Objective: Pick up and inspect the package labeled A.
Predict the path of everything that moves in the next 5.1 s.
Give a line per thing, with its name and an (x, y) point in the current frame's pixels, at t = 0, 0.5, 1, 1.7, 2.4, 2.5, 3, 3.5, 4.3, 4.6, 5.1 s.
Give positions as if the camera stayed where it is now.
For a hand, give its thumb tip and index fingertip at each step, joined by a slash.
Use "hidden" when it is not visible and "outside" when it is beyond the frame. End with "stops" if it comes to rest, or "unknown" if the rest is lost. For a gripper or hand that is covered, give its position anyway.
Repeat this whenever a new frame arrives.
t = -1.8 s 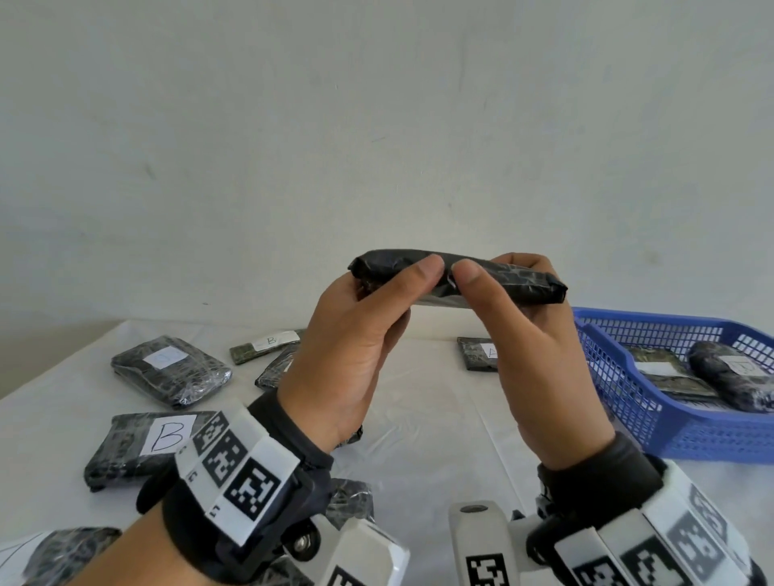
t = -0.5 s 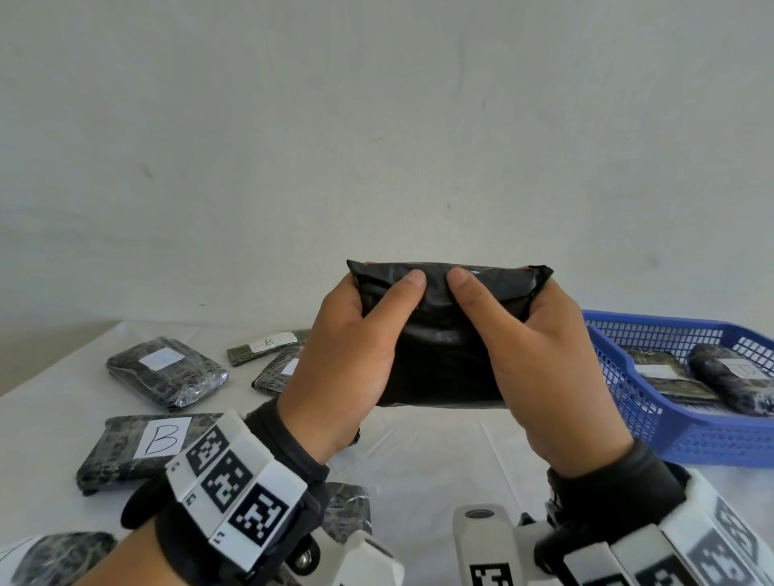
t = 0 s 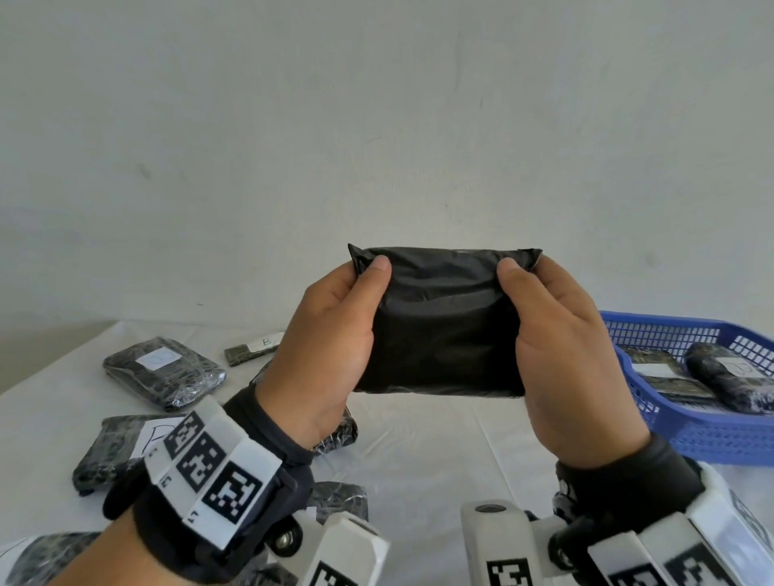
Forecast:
flat black package labeled A: (443, 320) (450, 322) (451, 323) (445, 302) (446, 303) (450, 301) (446, 282) (458, 285) (440, 267) (443, 264) (446, 283)
left hand: (382, 263)/(417, 276) (405, 275)/(424, 284) (420, 274)/(435, 272) (393, 267)/(420, 270) (419, 279)/(431, 263) (420, 283)/(438, 259) (397, 266)/(398, 219) (419, 290)/(437, 230) (396, 271)/(391, 195) (405, 273)/(424, 242) (414, 290)/(399, 241)
right hand: (503, 267)/(481, 287) (496, 262)/(485, 267) (460, 269)/(485, 274) (504, 261)/(520, 264) (450, 273)/(520, 257) (452, 270)/(526, 252) (510, 261)/(519, 237) (468, 264)/(530, 242) (497, 268)/(492, 219) (449, 291)/(508, 208) (451, 301)/(470, 257)

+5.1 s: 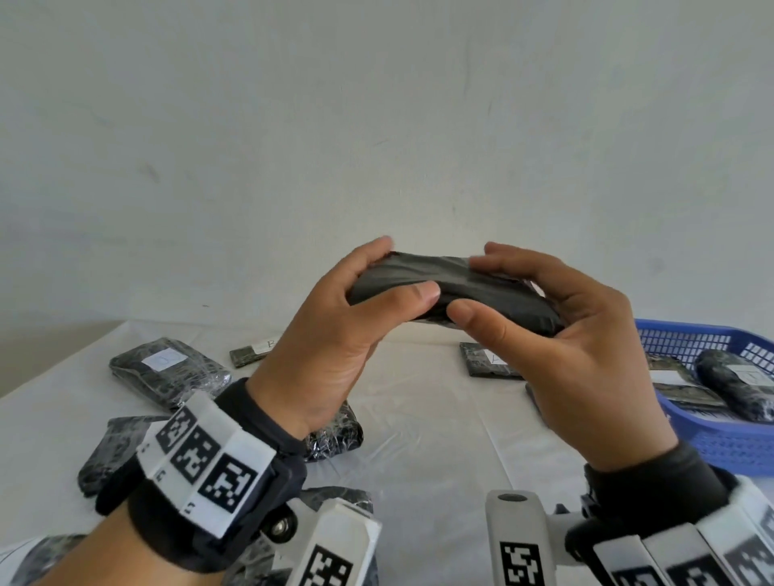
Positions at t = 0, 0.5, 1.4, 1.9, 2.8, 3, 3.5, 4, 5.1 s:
flat black package labeled A: (457, 288) (456, 293) (465, 283) (460, 288) (461, 303) (456, 309) (439, 294) (451, 291) (455, 301)
left hand: (424, 294)/(407, 245) (441, 288)/(429, 265) (441, 251)/(441, 294) (434, 269)/(432, 281) (442, 270)/(427, 280) (429, 275)/(437, 308) (414, 269)/(452, 281) (405, 269)/(439, 281) (421, 298)/(437, 269)
right hand: (463, 306)/(481, 262) (461, 275)/(480, 277) (518, 249)/(501, 297) (491, 275)/(496, 290) (447, 324)/(449, 296) (426, 318)/(456, 265) (460, 277)/(441, 278) (514, 255)/(461, 286) (485, 273)/(461, 283)

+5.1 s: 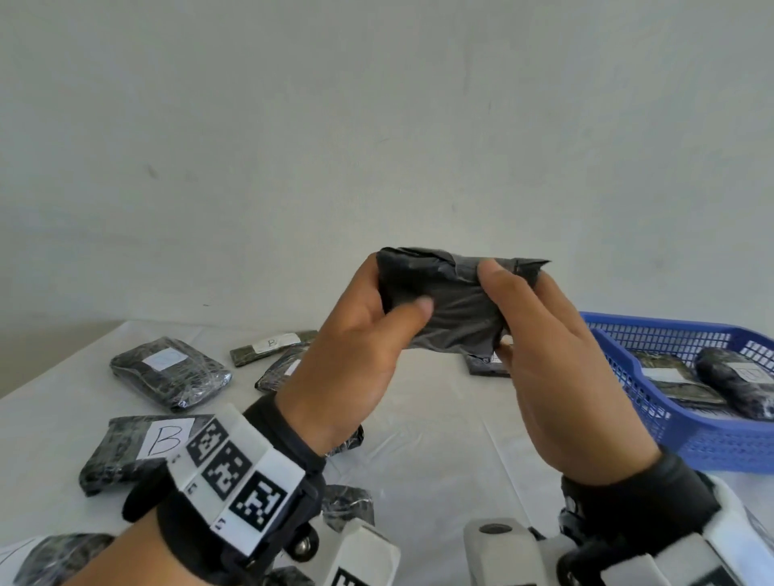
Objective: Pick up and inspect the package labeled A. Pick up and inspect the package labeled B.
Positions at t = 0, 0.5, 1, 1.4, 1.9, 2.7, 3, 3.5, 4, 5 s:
flat black package labeled A: (455, 300) (443, 294) (448, 303) (406, 324) (413, 336) (456, 339) (467, 354) (472, 360) stops
crinkled plastic-wrapped package labeled B: (352, 440) (352, 440) (352, 440) (352, 440) (352, 440) (352, 440) (352, 440) (352, 440) (251, 444) hidden
left hand: (421, 297)/(436, 268) (421, 269)/(423, 297) (386, 266)/(441, 282) (389, 290)/(414, 308) (426, 339)/(410, 324) (423, 333)/(427, 330) (459, 375)/(429, 362) (395, 318)/(378, 325) (279, 383)/(258, 381) outside/(511, 93)
right hand: (485, 272)/(461, 281) (462, 277)/(466, 302) (500, 283)/(471, 280) (430, 347)/(415, 319) (440, 381)/(422, 326) (507, 367)/(520, 370) (515, 369)/(529, 373) (422, 374)/(427, 376) (302, 408)/(343, 404) unknown

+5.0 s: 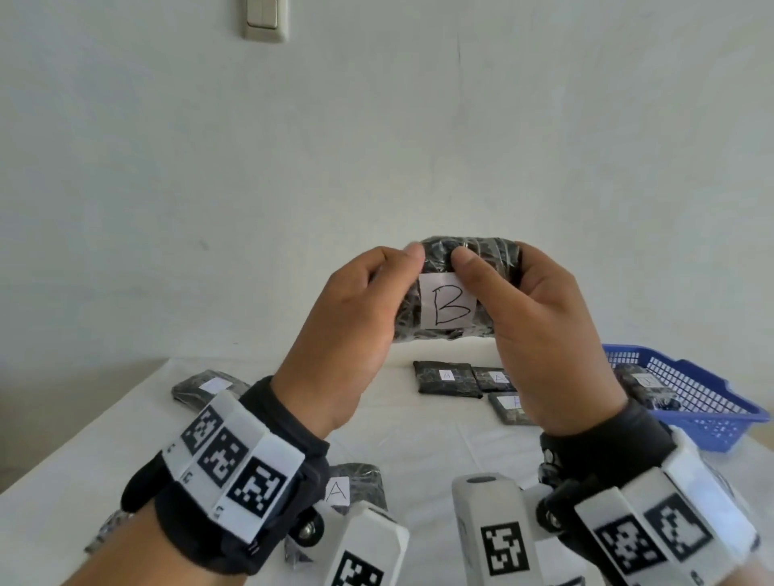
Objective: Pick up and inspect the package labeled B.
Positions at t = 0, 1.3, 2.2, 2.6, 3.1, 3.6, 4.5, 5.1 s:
crinkled plastic-wrapped package labeled B: (455, 288) (440, 290) (433, 292) (429, 292) (424, 293) (425, 301) (431, 307) (418, 312)
left hand: (411, 254)/(437, 278) (390, 261)/(436, 269) (411, 295)/(417, 275) (409, 310)/(409, 272) (389, 301)/(416, 281) (382, 285)/(418, 283) (404, 304)/(434, 272) (386, 323)/(405, 273)
right hand: (461, 249)/(451, 262) (496, 265)/(470, 265) (439, 326)/(471, 244) (434, 330)/(440, 275) (422, 313)/(438, 269) (427, 290)/(428, 282) (411, 278)/(445, 278) (407, 312)/(445, 280)

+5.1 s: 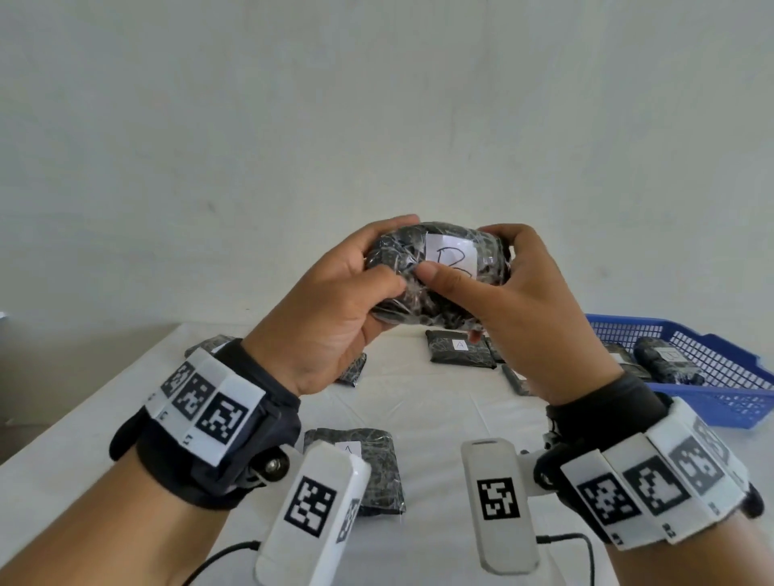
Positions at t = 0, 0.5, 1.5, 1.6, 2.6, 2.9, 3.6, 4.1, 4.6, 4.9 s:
crinkled plastic-wrapped package labeled B: (437, 273) (445, 275) (447, 285) (444, 287) (449, 284) (445, 289) (430, 283) (435, 288) (445, 300) (448, 301)
left hand: (402, 284)/(424, 230) (421, 269)/(414, 263) (423, 264)/(432, 280) (418, 272)/(428, 278) (406, 261)/(431, 279) (409, 266)/(429, 280) (393, 253)/(418, 275) (400, 263)/(421, 264) (414, 272)/(428, 274) (417, 273)/(421, 289)
right hand: (427, 270)/(467, 239) (466, 258)/(458, 267) (469, 258)/(473, 273) (454, 267)/(465, 269) (494, 248)/(462, 262) (479, 256)/(456, 265) (485, 249)/(469, 220) (471, 275)/(463, 270) (452, 263)/(463, 275) (436, 272)/(473, 275)

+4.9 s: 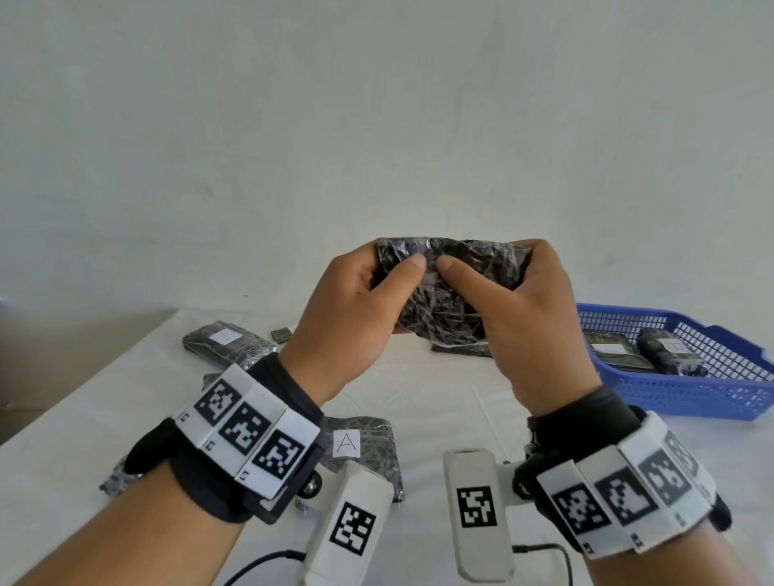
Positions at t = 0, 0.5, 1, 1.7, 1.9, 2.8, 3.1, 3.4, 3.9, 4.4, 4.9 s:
crinkled plastic-wrapped package labeled B: (451, 288) (431, 276) (440, 277) (443, 270) (431, 270) (432, 276) (437, 283) (438, 281) (441, 268) stops
left hand: (419, 257)/(423, 275) (388, 246)/(409, 254) (415, 275)/(423, 249) (416, 266)/(428, 249) (391, 268)/(413, 254) (434, 291)/(413, 255) (423, 278)/(433, 283) (425, 284)/(415, 245) (421, 260)/(419, 234) (414, 259)/(414, 238) (393, 248)/(412, 241)
right hand: (439, 256)/(478, 260) (488, 250)/(467, 254) (462, 272)/(476, 244) (435, 286)/(483, 240) (439, 299)/(467, 237) (468, 296)/(483, 217) (463, 301)/(471, 240) (484, 285)/(470, 253) (445, 271)/(469, 237) (450, 271)/(463, 247) (495, 259)/(469, 244)

